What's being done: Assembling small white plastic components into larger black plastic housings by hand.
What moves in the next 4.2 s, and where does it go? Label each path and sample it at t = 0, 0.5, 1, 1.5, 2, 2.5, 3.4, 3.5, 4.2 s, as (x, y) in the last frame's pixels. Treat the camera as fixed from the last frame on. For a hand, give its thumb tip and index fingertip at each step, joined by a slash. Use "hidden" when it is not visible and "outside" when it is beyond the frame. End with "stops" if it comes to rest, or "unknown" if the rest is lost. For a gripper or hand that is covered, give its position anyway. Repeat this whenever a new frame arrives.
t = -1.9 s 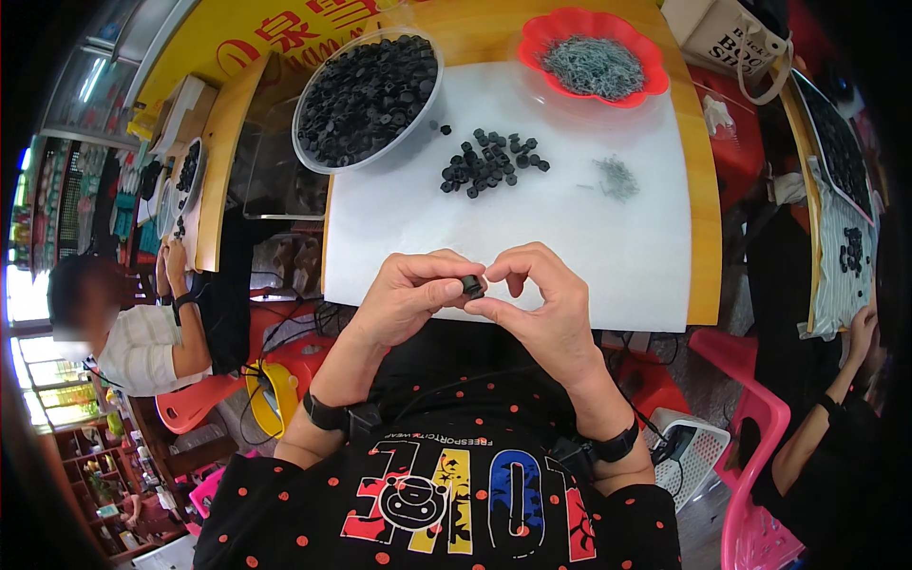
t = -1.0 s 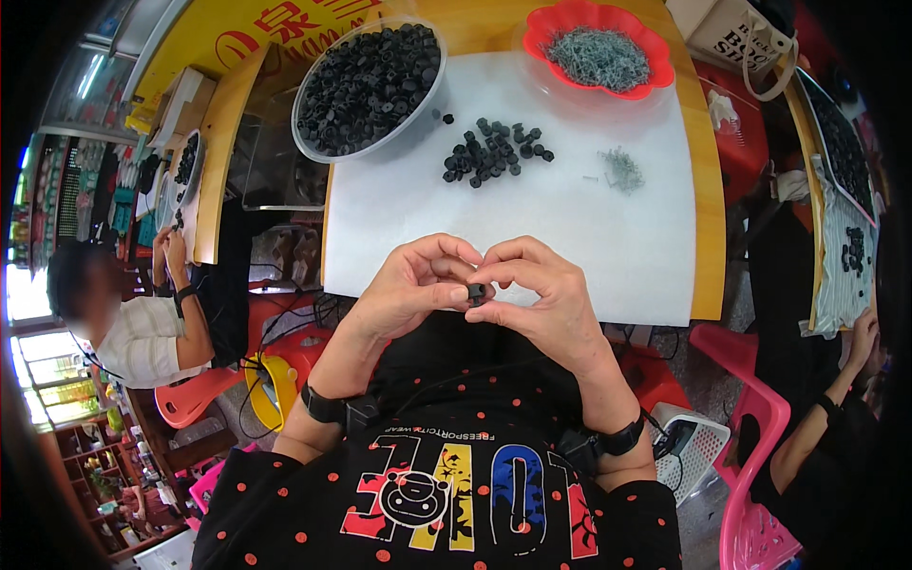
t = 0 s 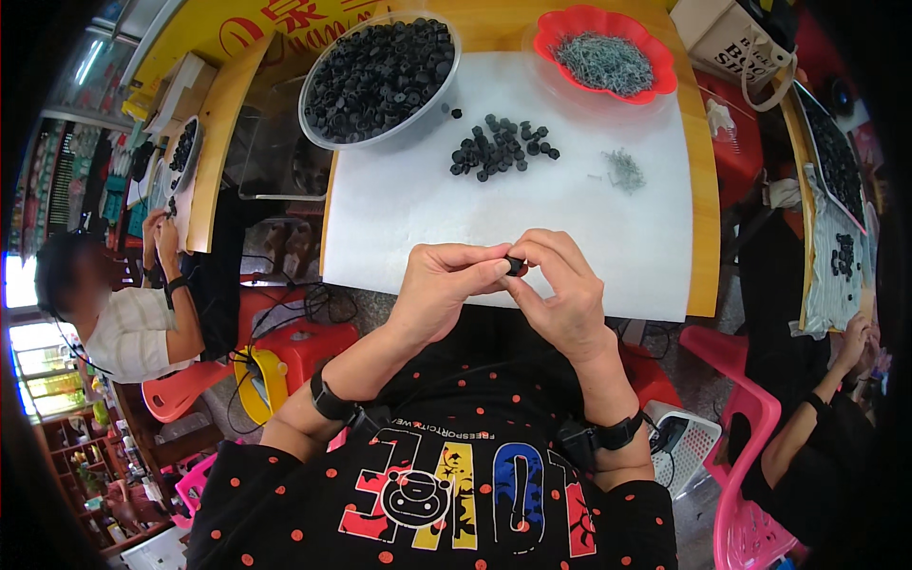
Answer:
black plastic housing assembly: (514, 265) (520, 262) (489, 232) (337, 183) hidden hidden hidden hidden hidden
small black plastic cap: hidden hidden hidden hidden hidden (457, 169) (524, 214) (527, 218) (631, 226)
left hand: (494, 262)/(507, 247) (503, 252)/(515, 246) (470, 223)/(486, 215) (320, 187)/(331, 182) (334, 172)/(333, 163) (460, 176)/(457, 158) (513, 220)/(514, 173) (519, 225)/(520, 172) (589, 180)/(591, 176)
right hand: (510, 274)/(516, 252) (514, 270)/(525, 248) (524, 260)/(531, 235) (550, 237)/(551, 229) (542, 237)/(542, 229) (539, 240)/(539, 232) (545, 223)/(538, 210) (543, 224)/(535, 212) (637, 227)/(634, 218)

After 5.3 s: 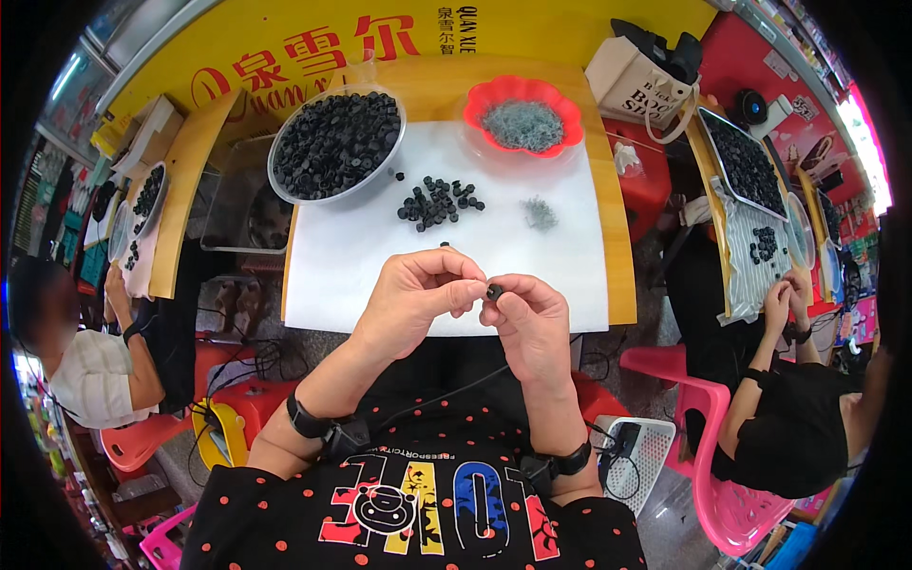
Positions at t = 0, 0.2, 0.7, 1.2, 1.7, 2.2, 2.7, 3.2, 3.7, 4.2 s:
small black plastic cap: (493, 292) (489, 293) (496, 280) (492, 289) (487, 279) (497, 270) (478, 271) (492, 273) (496, 271) (459, 284)
tiny metal spring: hidden (480, 291) (488, 276) (484, 295) (487, 279) (490, 266) (472, 269) (487, 268) (490, 268) (448, 284)
small black plastic cap: hidden hidden hidden hidden hidden (407, 215) (424, 246) (410, 239) (398, 232) (387, 226)
round black plastic housing: hidden hidden hidden hidden hidden hidden hidden (404, 215) (426, 208) (417, 279)
left hand: (477, 287)/(477, 282) (476, 289)/(476, 284) (478, 278)/(481, 271) (476, 286)/(481, 281) (471, 275)/(476, 266) (416, 221)/(411, 205) (423, 250)/(431, 230) (409, 225)/(407, 206) (425, 213)/(424, 196) (405, 281)/(413, 263)
right hand: (503, 297)/(495, 277) (496, 300)/(491, 279) (494, 289)/(497, 270) (491, 300)/(492, 282) (487, 286)/(488, 272) (496, 275)/(498, 263) (481, 274)/(479, 262) (496, 276)/(494, 265) (498, 276)/(496, 263) (458, 294)/(462, 276)

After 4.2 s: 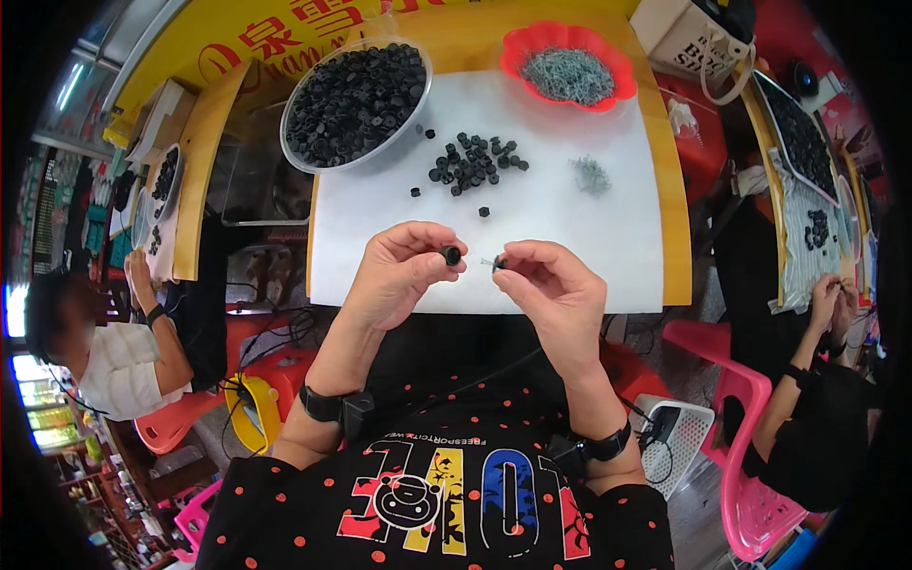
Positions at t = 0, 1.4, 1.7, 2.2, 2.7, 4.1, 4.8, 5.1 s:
small black plastic cap: (500, 262) (486, 265) (485, 268) (479, 269) (479, 267) (472, 292) stops
round black plastic housing: (450, 255) (459, 255) (462, 259) (463, 260) (464, 262) (465, 291) (462, 299) (467, 299)
right hand: (498, 275)/(504, 253) (486, 275)/(500, 260) (484, 277)/(498, 261) (482, 277)/(494, 264) (481, 278)/(492, 262) (463, 313)/(472, 276) stops

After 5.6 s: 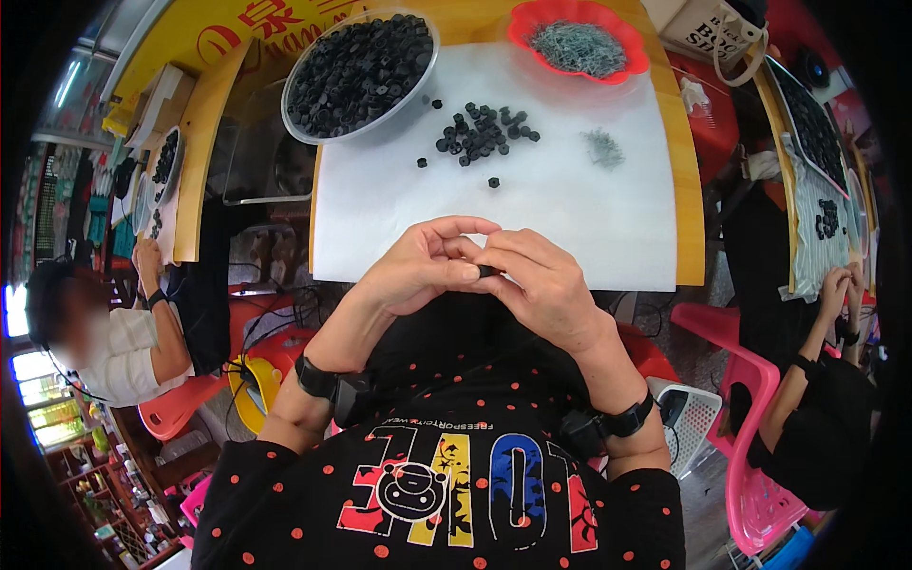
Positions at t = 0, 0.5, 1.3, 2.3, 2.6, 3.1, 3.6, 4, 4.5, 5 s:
small black plastic cap: (422, 162) (422, 162) (422, 162) (409, 171) (487, 236) (559, 236) (623, 217) (602, 223) (566, 239) (557, 243)
round black plastic housing: (486, 271) (476, 242) (285, 159) hidden hidden hidden hidden hidden hidden hidden
tiny metal spring: hidden hidden hidden hidden hidden hidden hidden (591, 215) (556, 239) (550, 248)
left hand: (472, 269)/(491, 224) (460, 238)/(479, 216) (278, 165)/(283, 158) (427, 175)/(426, 164) (473, 231)/(484, 195) (534, 218)/(544, 204) (576, 153)/(579, 149) (575, 211)/(576, 206) (542, 240)/(547, 234) (537, 242)/(544, 240)
right hand: (482, 280)/(480, 247) (489, 271)/(496, 228) (549, 220)/(549, 203) (539, 222)/(537, 209) (508, 234)/(497, 214) (556, 247)/(550, 234) (625, 219)/(621, 207) (607, 226)/(600, 209) (569, 245)/(567, 222) (557, 252)/(555, 230)

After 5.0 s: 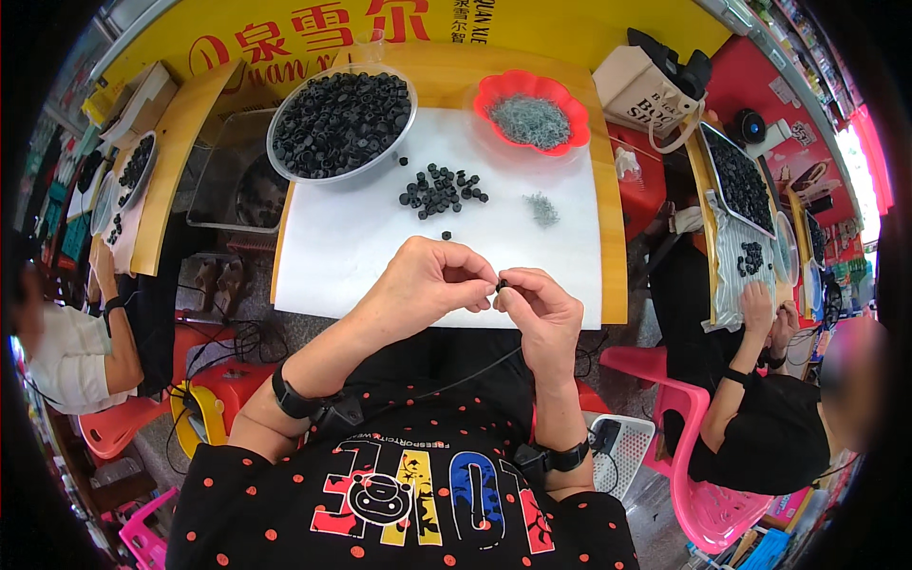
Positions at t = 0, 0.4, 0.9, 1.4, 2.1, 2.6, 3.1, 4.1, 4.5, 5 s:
small black plastic cap: (502, 285) (506, 273) (498, 281) (501, 273) (477, 271) (444, 271) (448, 271) (442, 280) stops
tiny metal spring: (496, 289) (498, 272) (491, 283) (493, 271) (465, 270) (432, 270) (438, 270) hidden hidden hidden
round black plastic housing: hidden hidden hidden (416, 201) (411, 226) (407, 268) (421, 269) (425, 276) stops
left hand: (486, 284)/(491, 282) (485, 264)/(486, 269) (485, 276)/(486, 279) (405, 218)/(410, 197) (406, 236)/(414, 218) (393, 259)/(407, 253) (409, 264)/(417, 257) (410, 270)/(421, 265) stops
right hand: (501, 293)/(500, 275) (505, 283)/(507, 265) (497, 290)/(499, 273) (498, 281)/(500, 265) (476, 279)/(476, 264) (443, 282)/(446, 264) (449, 283)/(455, 264) (444, 288)/(450, 273) stops

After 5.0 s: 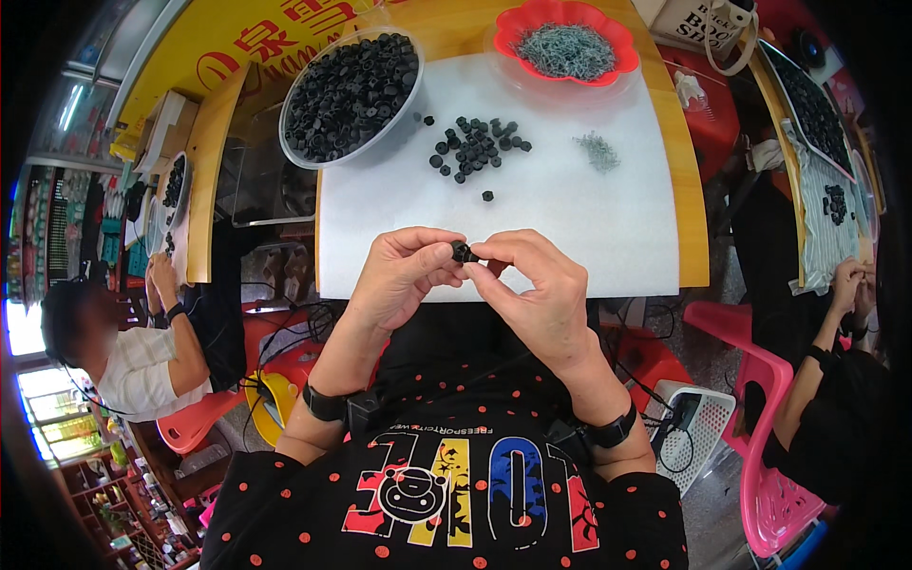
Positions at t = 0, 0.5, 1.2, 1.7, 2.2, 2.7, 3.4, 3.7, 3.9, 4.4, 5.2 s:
small black plastic cap: (472, 256) (469, 257) (471, 277) (475, 276) hidden hidden hidden hidden hidden hidden hidden
round black plastic housing: (460, 251) (461, 253) (466, 277) (470, 276) (480, 270) (490, 262) (493, 271) (487, 248) (482, 244) stops
left hand: (440, 245)/(455, 237) (443, 250)/(457, 237) (452, 269)/(461, 236) (453, 271)/(462, 236) (461, 263)/(469, 231) (475, 257)/(482, 233) (476, 260)/(487, 239) (469, 239)/(481, 225) (463, 238)/(478, 226) stops
right hand: (477, 265)/(482, 248) (476, 267)/(480, 247) (466, 298)/(460, 258) (465, 298)/(463, 263) (481, 285)/(476, 256) (483, 273)/(485, 249) (484, 279)/(481, 261) (478, 258)/(483, 236) (479, 259)/(482, 232) (475, 254)/(475, 230) (478, 253)/(487, 241)

